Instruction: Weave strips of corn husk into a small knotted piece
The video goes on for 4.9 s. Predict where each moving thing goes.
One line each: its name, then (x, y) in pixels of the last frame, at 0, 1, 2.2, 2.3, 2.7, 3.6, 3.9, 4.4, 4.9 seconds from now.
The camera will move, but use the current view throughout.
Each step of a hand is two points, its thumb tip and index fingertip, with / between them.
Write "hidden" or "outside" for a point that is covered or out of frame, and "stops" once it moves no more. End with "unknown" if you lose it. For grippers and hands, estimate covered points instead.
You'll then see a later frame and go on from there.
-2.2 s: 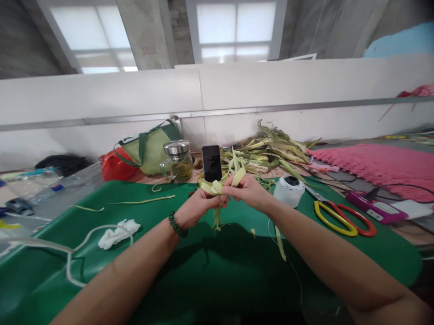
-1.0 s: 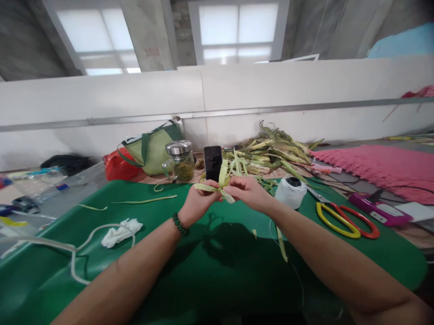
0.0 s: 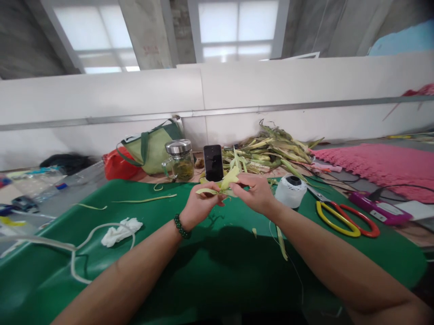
left hand: (230, 196)/(220, 194) (231, 191)/(225, 188) (211, 185)/(213, 182) (206, 179)/(209, 175) (225, 195)/(223, 175) (225, 197)/(226, 196) (218, 188)/(221, 188) (216, 185)/(220, 186) (220, 184)/(228, 182)
right hand: (232, 183)/(244, 194) (236, 182)/(234, 187) (225, 183)/(228, 193) (227, 184)/(228, 191) (226, 189)/(228, 195) (226, 187)/(225, 191) (225, 189)/(220, 189) (226, 189)/(226, 195) (223, 189)/(226, 201)

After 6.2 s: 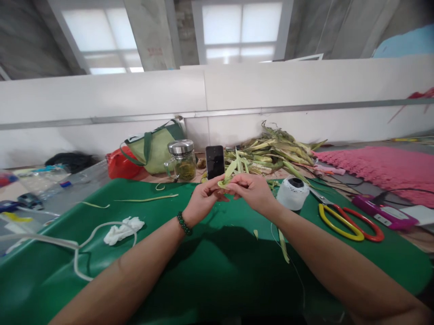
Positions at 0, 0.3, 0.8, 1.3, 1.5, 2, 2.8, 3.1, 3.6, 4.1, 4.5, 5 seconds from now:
left hand: (229, 191)/(229, 179) (232, 191)/(236, 187) (228, 184)/(228, 194) (226, 186)/(225, 185) (226, 186)/(224, 185) (227, 186)/(228, 186) (224, 183)/(222, 185) (222, 182)/(220, 184) (225, 184)/(222, 185) (229, 190)/(226, 188) (224, 186)/(224, 185) (230, 192)/(230, 189)
right hand: (225, 185)/(229, 189) (226, 186)/(230, 188) (226, 186)/(228, 191) (227, 187)/(224, 189) (222, 195)/(219, 197) (222, 188)/(225, 191) (225, 188)/(228, 190) (223, 186)/(228, 195) (224, 189)/(230, 187) (226, 184)/(230, 191) (226, 187)/(227, 190) (230, 183)/(234, 187)

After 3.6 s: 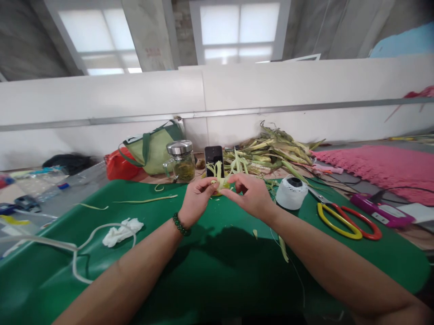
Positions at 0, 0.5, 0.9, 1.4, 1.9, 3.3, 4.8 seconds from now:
left hand: (224, 184)/(222, 185) (228, 190)/(225, 188) (224, 187)/(223, 185) (229, 192)/(229, 189) (226, 186)/(223, 184) stops
right hand: (223, 189)/(229, 187) (225, 184)/(230, 191) (226, 187)/(226, 191) (229, 183)/(233, 188) (224, 194)/(226, 201) (225, 189)/(221, 190) (226, 185)/(230, 190)

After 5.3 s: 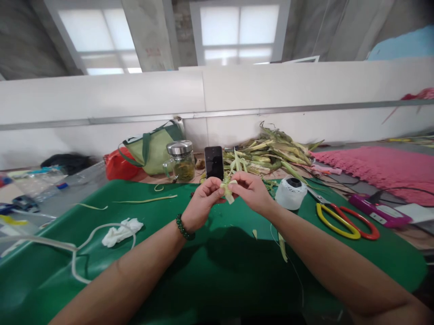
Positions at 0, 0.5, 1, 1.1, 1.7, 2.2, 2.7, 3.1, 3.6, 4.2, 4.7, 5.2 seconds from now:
left hand: (229, 189)/(222, 188) (230, 190)/(225, 190) (226, 187)/(218, 187) (225, 187)/(218, 186) (226, 187)/(218, 188) (230, 190)/(222, 192) (231, 195)/(222, 195) (232, 198)/(225, 195) (228, 194)/(222, 192) (231, 198)/(223, 194) (228, 192)/(219, 190) (224, 189)/(219, 193)
right hand: (228, 185)/(233, 189) (228, 184)/(234, 187) (234, 189)/(226, 195) (231, 191)/(223, 196) (228, 194)/(224, 200) (226, 189)/(226, 194) (229, 191)/(230, 196) (226, 196)/(224, 186) (227, 196)/(224, 192) (226, 195)/(229, 195) (226, 193)/(226, 195) (227, 190)/(227, 196)

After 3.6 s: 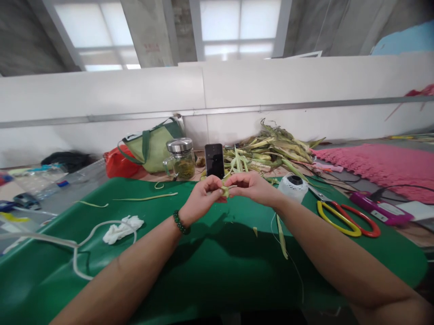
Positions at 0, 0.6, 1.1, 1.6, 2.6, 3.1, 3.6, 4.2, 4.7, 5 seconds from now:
pale green knotted corn husk strips: (226, 190) (226, 190) (224, 188) (224, 187) (224, 184) (221, 185) (223, 187) (223, 186) (222, 182) (220, 181)
left hand: (229, 192)/(223, 190) (232, 196)/(224, 191) (229, 189)/(220, 188) (224, 187)/(220, 191) (222, 182)/(219, 188) (228, 191)/(224, 185) (225, 194)/(224, 189) (229, 194)/(225, 175) (227, 184)/(228, 187) (230, 185)/(224, 189)
right hand: (228, 194)/(224, 190) (227, 192)/(229, 192) (227, 191)/(226, 192) (228, 188)/(228, 194) (228, 179)/(229, 186) (227, 184)/(230, 192) (226, 185)/(230, 193) (227, 184)/(235, 195) (226, 184)/(230, 192) (225, 188)/(230, 196)

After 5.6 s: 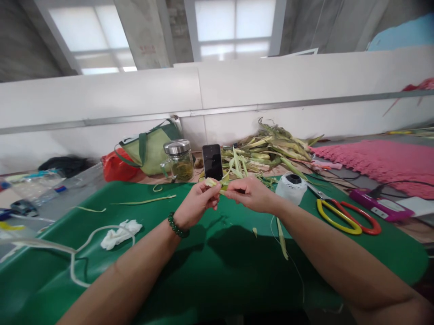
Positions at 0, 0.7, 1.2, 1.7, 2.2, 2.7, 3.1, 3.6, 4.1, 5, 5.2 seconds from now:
pale green knotted corn husk strips: (217, 185) (225, 194) (225, 196) (222, 191) (223, 191) (224, 194) (221, 189) (217, 181) (220, 189) stops
left hand: (226, 185)/(220, 191) (233, 197)/(230, 201) (234, 199)/(230, 200) (228, 195)/(228, 197) (231, 197)/(229, 199) (236, 202)/(229, 208) (230, 190)/(228, 198) (221, 182)/(223, 186) (230, 192)/(226, 191) (226, 188)/(221, 194) (226, 189)/(219, 196)
right hand: (225, 193)/(236, 202) (225, 189)/(229, 193) (225, 192)/(232, 197) (225, 186)/(232, 195) (226, 184)/(236, 194) (225, 192)/(235, 202) (230, 178)/(233, 191) (222, 188)/(225, 196) (227, 195)/(233, 202) (223, 193)/(232, 199) (224, 185)/(232, 196)

